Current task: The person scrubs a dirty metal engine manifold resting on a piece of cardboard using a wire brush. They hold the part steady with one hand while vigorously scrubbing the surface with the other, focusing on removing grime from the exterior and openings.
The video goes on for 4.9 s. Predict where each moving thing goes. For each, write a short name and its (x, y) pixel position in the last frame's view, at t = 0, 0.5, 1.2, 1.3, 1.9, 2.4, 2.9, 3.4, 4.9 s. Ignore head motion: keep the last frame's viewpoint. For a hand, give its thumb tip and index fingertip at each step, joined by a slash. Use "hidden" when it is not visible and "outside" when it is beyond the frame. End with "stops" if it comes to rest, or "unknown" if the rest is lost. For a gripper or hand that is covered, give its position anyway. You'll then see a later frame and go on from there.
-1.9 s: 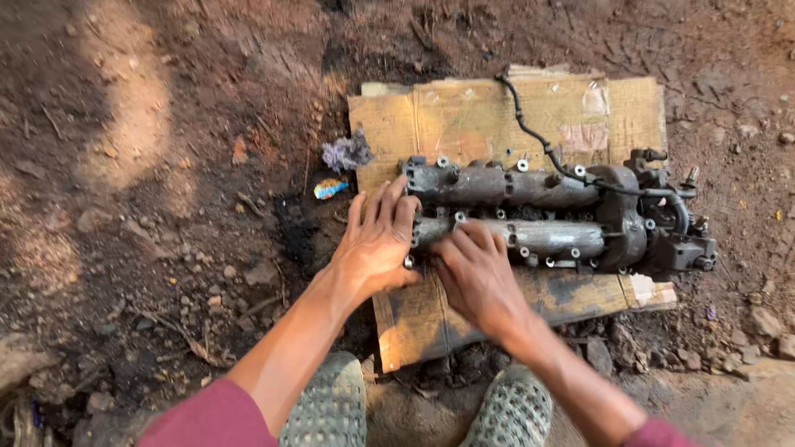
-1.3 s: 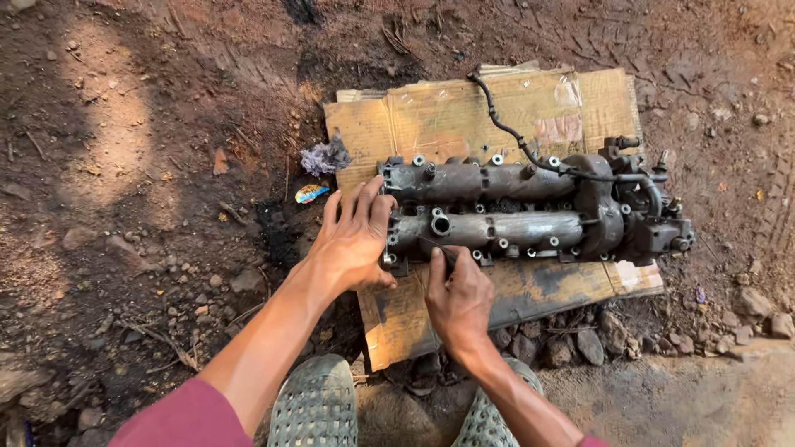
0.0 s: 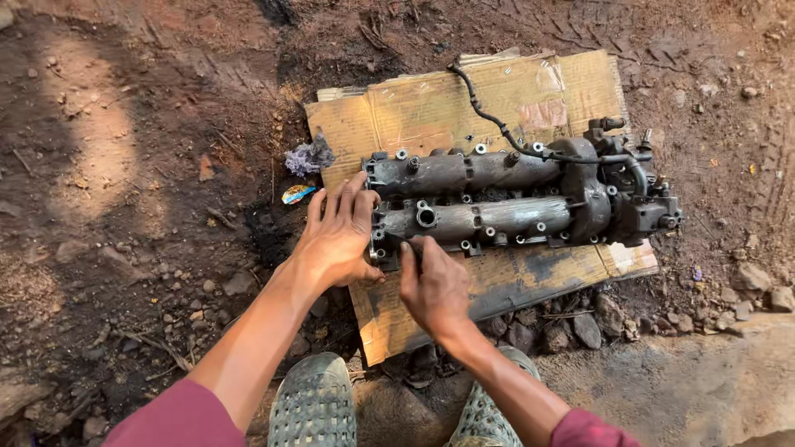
small wire brush: (415, 246) (412, 253) (410, 255) (424, 247) (411, 251) (425, 247) (417, 222) (422, 221) (414, 226)
left hand: (381, 284)/(368, 197) (382, 285)/(361, 194) (379, 281)/(368, 191) (380, 281)/(369, 196) (377, 282)/(363, 196) (378, 282)/(363, 191) (376, 280)/(364, 189) (378, 276)/(364, 195) (372, 270)/(363, 188)
right hand: (416, 244)/(420, 248) (411, 255)/(416, 254) (412, 256)/(417, 253) (421, 252)/(427, 250) (411, 255)/(415, 251) (418, 244)/(426, 246) (419, 219)/(434, 233) (420, 220)/(430, 231) (407, 210)/(427, 219)

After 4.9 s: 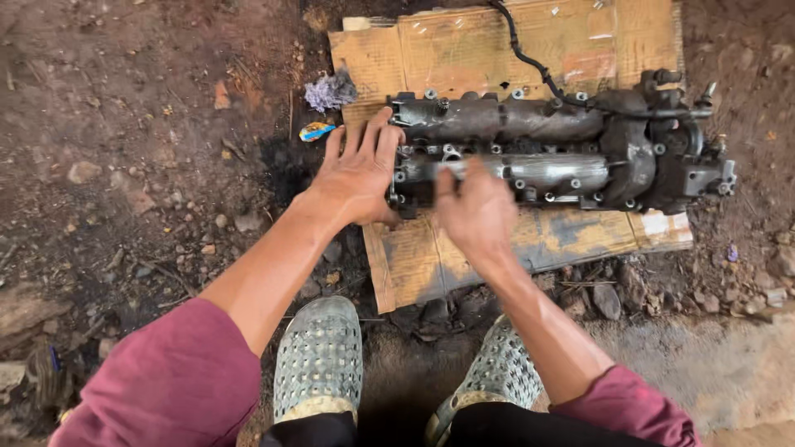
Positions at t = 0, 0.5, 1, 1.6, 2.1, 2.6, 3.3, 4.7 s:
small wire brush: (445, 185) (453, 171) (447, 172) (444, 155) (445, 172) (506, 181) (477, 196) hidden
right hand: (440, 166)/(460, 180) (440, 159)/(456, 177) (454, 171)/(473, 181) (438, 171)/(442, 159) (448, 183)/(462, 179) (502, 170)/(511, 181) (474, 189)/(479, 192) (440, 156)/(441, 145)

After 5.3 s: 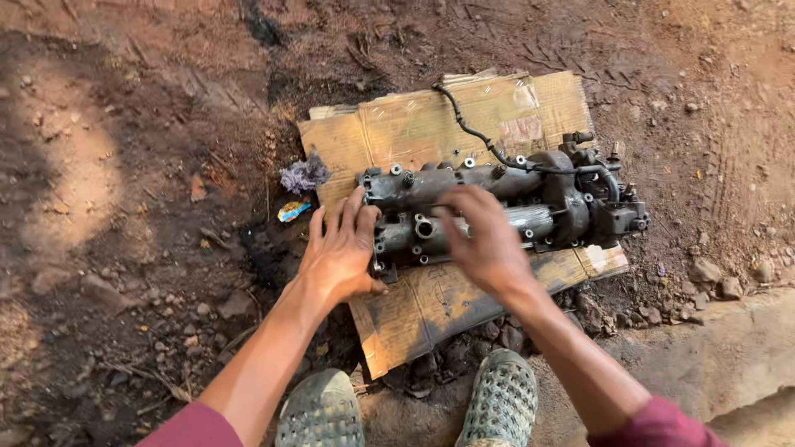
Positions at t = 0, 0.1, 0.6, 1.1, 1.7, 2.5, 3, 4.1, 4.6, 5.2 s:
small wire brush: (445, 211) (486, 210) (461, 216) (478, 192) (459, 181) (433, 183) (424, 185) (415, 184) (438, 178) (409, 191)
left hand: (381, 295)/(368, 212) (378, 296)/(366, 212) (341, 310)/(322, 214) (233, 307)/(201, 231) (363, 187)/(350, 182) (366, 183)/(348, 173) (372, 184)/(358, 167) (357, 185)/(342, 169) (358, 184)/(344, 168) (349, 175)/(337, 166)
right hand: (440, 216)/(442, 207) (478, 212)/(478, 207) (472, 217)/(466, 220) (480, 194)/(493, 203) (456, 177)/(462, 184) (444, 170)/(455, 179) (442, 173)/(453, 182) (423, 170)/(429, 169) (441, 175)/(446, 180) (408, 188)/(415, 187)

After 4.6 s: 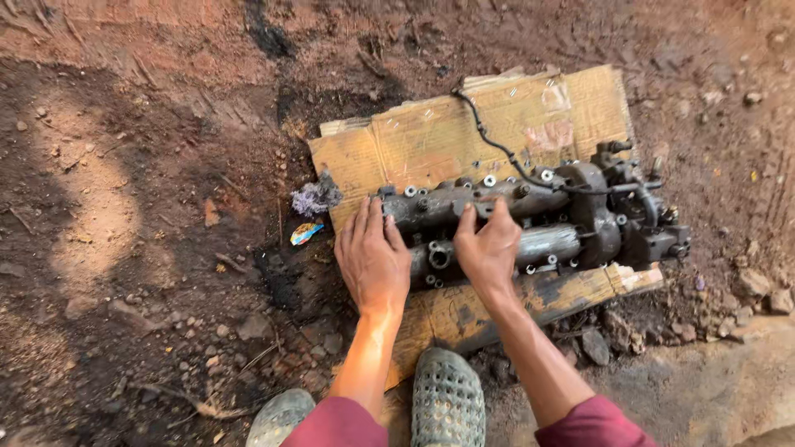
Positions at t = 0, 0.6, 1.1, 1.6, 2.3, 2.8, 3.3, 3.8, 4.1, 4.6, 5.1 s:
small wire brush: (473, 209) (442, 226) (448, 223) (448, 220) (446, 220) (417, 210) (457, 236) (435, 198) (433, 197) hidden hidden
left hand: (389, 220)/(374, 202) (380, 216)/(366, 201) (370, 214)/(367, 204) (371, 215)/(369, 207) (369, 216)/(370, 209) (370, 216)/(370, 208) (383, 229)/(384, 230) (374, 228)/(374, 219) (373, 226)/(374, 218) stops
right hand: (477, 206)/(482, 210) (442, 224)/(449, 222) (437, 220)/(444, 212) (434, 218)/(438, 212) (435, 218)/(440, 215) (414, 207)/(427, 218) (457, 229)/(467, 230) (427, 195)/(444, 197) (426, 188)/(436, 193) (419, 211)/(418, 201) (418, 218)/(404, 202)

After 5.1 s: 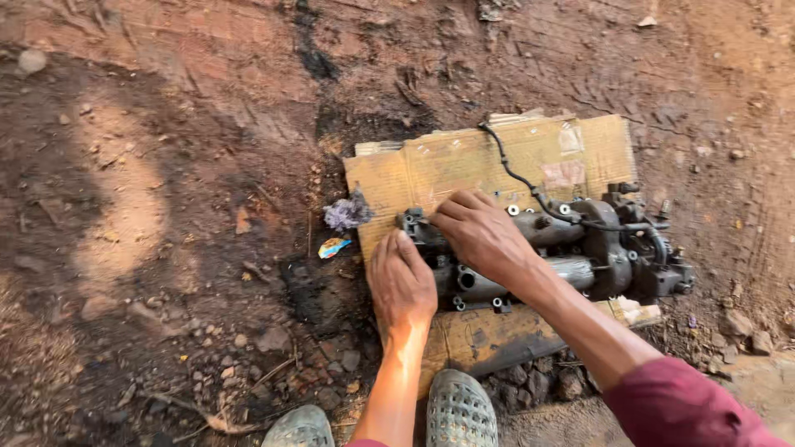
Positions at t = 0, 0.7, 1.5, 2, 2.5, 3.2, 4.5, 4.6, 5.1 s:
left hand: (407, 238)/(405, 236) (408, 237)/(404, 232) (406, 238)/(403, 234) (406, 236)/(402, 232) (407, 236)/(403, 232) (410, 238)/(407, 235) (412, 242)/(416, 252) (411, 247)/(413, 257) (421, 260)/(415, 259)
right hand: (450, 238)/(438, 221) (443, 226)/(433, 214) (454, 241)/(445, 226) (455, 254)/(437, 234) (446, 227)/(438, 216) (450, 233)/(442, 221) (459, 257)/(448, 239) (462, 264)/(451, 246) (466, 294)/(462, 275)

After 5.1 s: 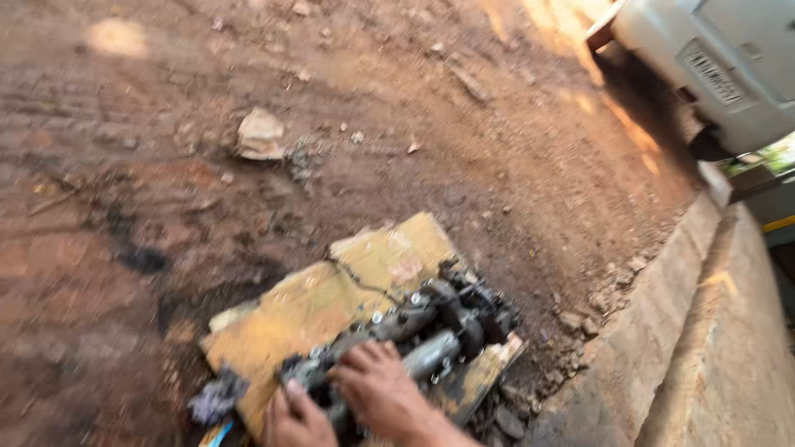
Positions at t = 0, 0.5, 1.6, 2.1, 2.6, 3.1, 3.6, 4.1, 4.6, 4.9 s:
small wire brush: hidden (311, 361) (307, 359) (323, 325) (338, 295) (352, 305) (330, 311) (333, 309) stops
left hand: (291, 378)/(288, 379) (275, 363)/(268, 360) (269, 366)/(272, 362) (269, 369)/(270, 363) (264, 373)/(271, 367) (268, 369)/(277, 372) (263, 367)/(270, 372) (268, 367)/(270, 371) stops
right hand: (342, 387)/(330, 373) (339, 379)/(317, 352) (329, 372)/(313, 349) (303, 335)/(323, 339) (340, 296)/(353, 300) (349, 302)/(366, 308) (339, 301)/(349, 305) (327, 303)/(340, 309) (328, 304)/(339, 312) (343, 300)/(359, 307)

